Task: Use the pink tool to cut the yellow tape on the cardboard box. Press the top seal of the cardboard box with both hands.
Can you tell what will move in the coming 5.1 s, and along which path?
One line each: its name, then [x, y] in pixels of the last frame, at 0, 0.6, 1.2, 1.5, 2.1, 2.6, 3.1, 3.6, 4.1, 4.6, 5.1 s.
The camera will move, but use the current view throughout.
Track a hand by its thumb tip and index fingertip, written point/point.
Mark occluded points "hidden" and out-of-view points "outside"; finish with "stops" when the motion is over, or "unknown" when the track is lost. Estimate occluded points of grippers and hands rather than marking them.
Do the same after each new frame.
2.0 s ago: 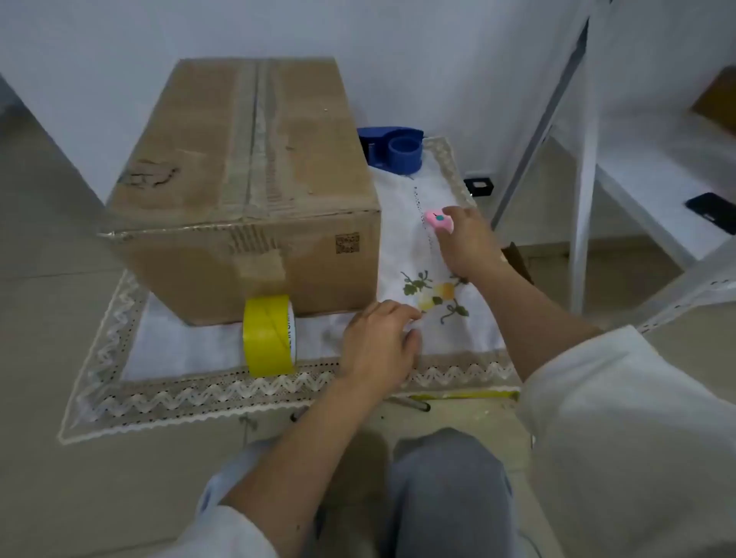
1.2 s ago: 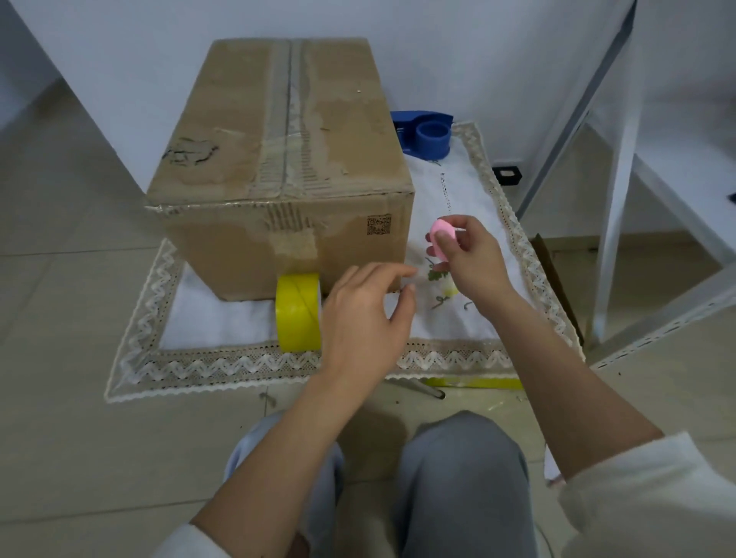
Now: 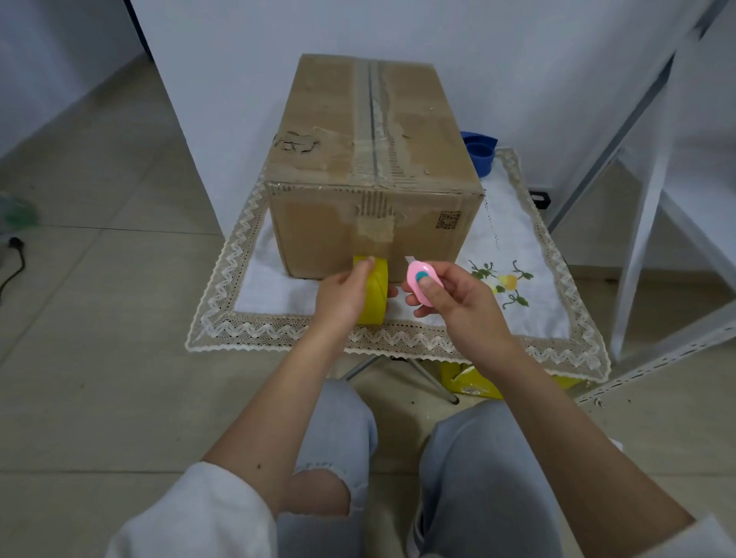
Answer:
small pink box cutter: [423, 281] [386, 255] [367, 258] [361, 257] [374, 258] [386, 257] [363, 255] [400, 270] [497, 284] [548, 293] [533, 299]
yellow tape roll: [370, 290] [374, 291] [377, 294] [377, 294] [377, 294] [378, 293] [376, 293] [379, 302] [462, 306] [498, 278] [487, 280]
left hand: [369, 257]/[380, 277] [359, 262]/[388, 279] [360, 260]/[385, 283] [357, 261]/[386, 285] [359, 266]/[387, 283] [360, 266]/[388, 275] [357, 268]/[385, 289] [366, 275]/[389, 293] [467, 299]/[454, 319] [520, 294]/[514, 285] [495, 300]/[496, 288]
right hand: [422, 281]/[413, 271] [388, 258]/[380, 249] [388, 272]/[377, 259] [399, 283]/[382, 266] [409, 278]/[397, 263] [395, 260]/[395, 257] [395, 288]/[377, 264] [408, 272]/[401, 267] [491, 286]/[484, 274] [547, 290]/[552, 288] [535, 299]/[541, 296]

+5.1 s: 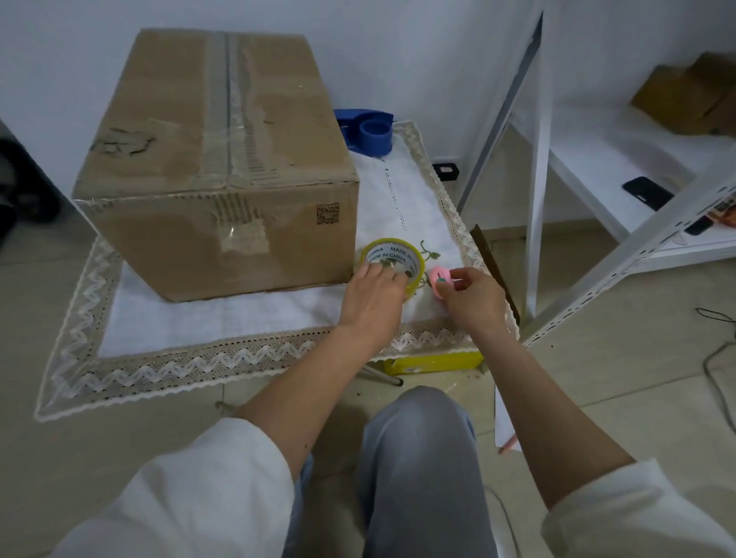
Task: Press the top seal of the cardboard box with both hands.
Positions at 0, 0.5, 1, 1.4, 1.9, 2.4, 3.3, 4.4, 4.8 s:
large taped cardboard box: [224, 168] [224, 168] [224, 168] [224, 168] [224, 168] [224, 168] [224, 168] [213, 127] [216, 118]
left hand: [402, 288]/[403, 274] [375, 274]/[384, 262] [181, 212]/[181, 201] [195, 219]/[160, 202] [219, 201]/[207, 180] [224, 211]/[205, 181] [217, 229]/[202, 178] [198, 158]/[14, 127] [200, 139]/outside
right hand: [442, 279]/[449, 274] [399, 240]/[406, 233] [286, 215]/[290, 218] [265, 216]/[295, 213] [238, 201]/[265, 167] [240, 214]/[266, 167] [257, 272]/[242, 223] [222, 138]/[372, 85] [223, 128]/[375, 70]

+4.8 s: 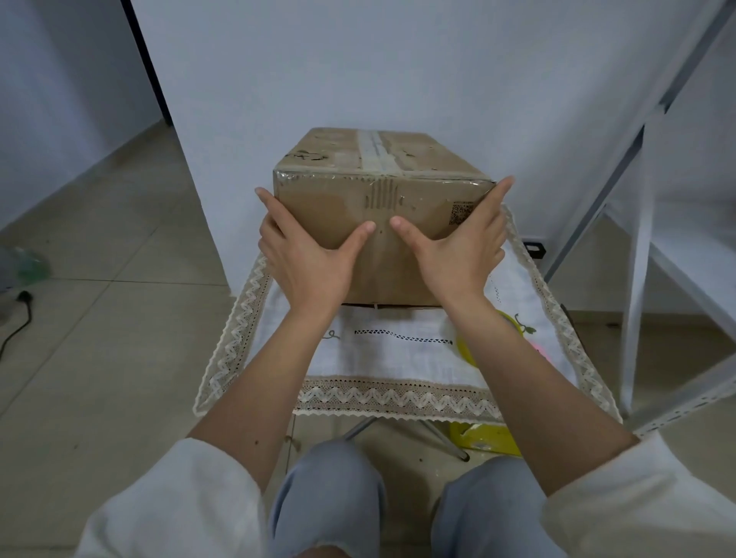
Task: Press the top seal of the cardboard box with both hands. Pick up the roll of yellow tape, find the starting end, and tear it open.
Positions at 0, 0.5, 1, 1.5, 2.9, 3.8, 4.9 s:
yellow tape roll: [495, 331] [495, 331] [495, 331] [495, 331] [495, 331] [499, 338] [522, 312]
large taped cardboard box: [382, 204] [377, 215] [376, 226] [372, 236] [414, 272] stops
left hand: [375, 219]/[258, 189] [375, 251]/[254, 214] [370, 279]/[255, 236] [364, 301]/[255, 260] [374, 299]/[358, 252] [511, 369]/[510, 344] [535, 333]/[531, 320]
right hand: [392, 213]/[513, 179] [377, 255]/[506, 199] [369, 276]/[500, 232] [386, 307]/[491, 254] [371, 311]/[409, 244] [542, 310]/[533, 317] [538, 308]/[533, 312]

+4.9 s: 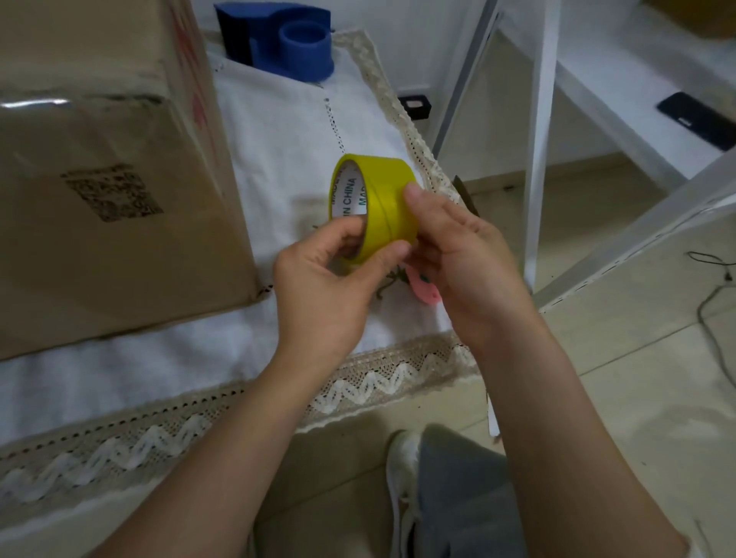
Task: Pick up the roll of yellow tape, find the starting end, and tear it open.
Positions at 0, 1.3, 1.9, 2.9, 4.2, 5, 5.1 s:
yellow tape roll: [373, 209] [378, 214] [378, 213] [372, 213] [346, 195] [351, 208] [351, 208]
left hand: [405, 243]/[394, 222] [410, 262]/[394, 215] [408, 260]/[389, 213] [395, 266]/[385, 218] [369, 241]/[351, 181] [384, 249]/[365, 186] [381, 245]/[354, 178]
right hand: [404, 195]/[397, 205] [418, 221]/[388, 182] [417, 229]/[382, 183] [403, 211]/[379, 181] [386, 206]/[392, 188] [404, 197]/[404, 203] [397, 199]/[398, 198]

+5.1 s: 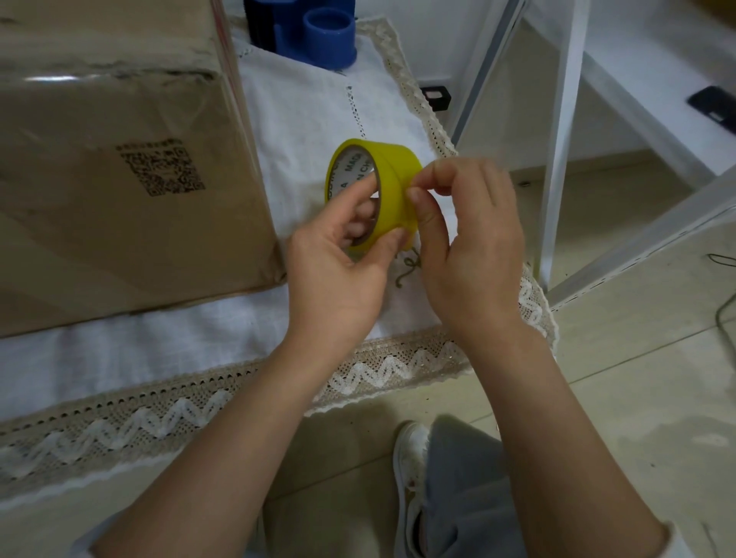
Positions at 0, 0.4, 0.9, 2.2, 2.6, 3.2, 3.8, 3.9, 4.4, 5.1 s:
yellow tape roll: [375, 194] [375, 189] [386, 192] [395, 200] [387, 201] [395, 197] [373, 198] [376, 200] [381, 206] [380, 211]
left hand: [404, 232]/[380, 164] [403, 230]/[384, 170] [407, 223]/[407, 191] [415, 217]/[411, 191] [410, 214]/[406, 194] [415, 213]/[408, 188] [400, 199]/[395, 207] [400, 191]/[382, 222] [402, 196]/[389, 157] [391, 189]/[377, 149]
right hand: [423, 186]/[423, 185] [423, 184]/[422, 185] [434, 181]/[435, 181] [448, 179]/[443, 188] [438, 181]/[438, 176] [454, 175]/[446, 181] [445, 173]/[432, 177] [450, 167]/[437, 168] [444, 160]/[435, 155] [407, 173]/[403, 165]

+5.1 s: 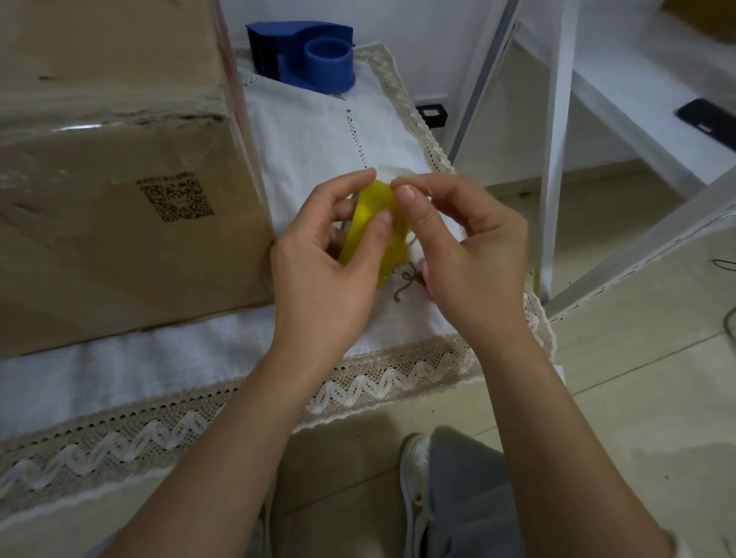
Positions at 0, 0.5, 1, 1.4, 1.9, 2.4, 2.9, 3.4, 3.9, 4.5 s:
yellow tape roll: [377, 229] [375, 231] [390, 248] [389, 248] [392, 254] [397, 256] [400, 257] [399, 259] [400, 259] [408, 245]
left hand: [387, 208]/[373, 172] [390, 191]/[388, 181] [412, 212]/[378, 145] [380, 189]/[341, 162] [380, 188]/[346, 183] [379, 186]/[347, 185] [398, 195]/[377, 163] [393, 196]/[392, 175] [395, 198]/[396, 194] [431, 213]/[392, 212]
right hand: [401, 194]/[397, 186] [404, 195]/[395, 187] [411, 187]/[404, 181] [415, 191]/[400, 174] [414, 189]/[479, 159] [421, 200]/[429, 159] [425, 202]/[433, 178] [423, 198]/[432, 190] [421, 200]/[427, 178] [443, 181]/[439, 179]

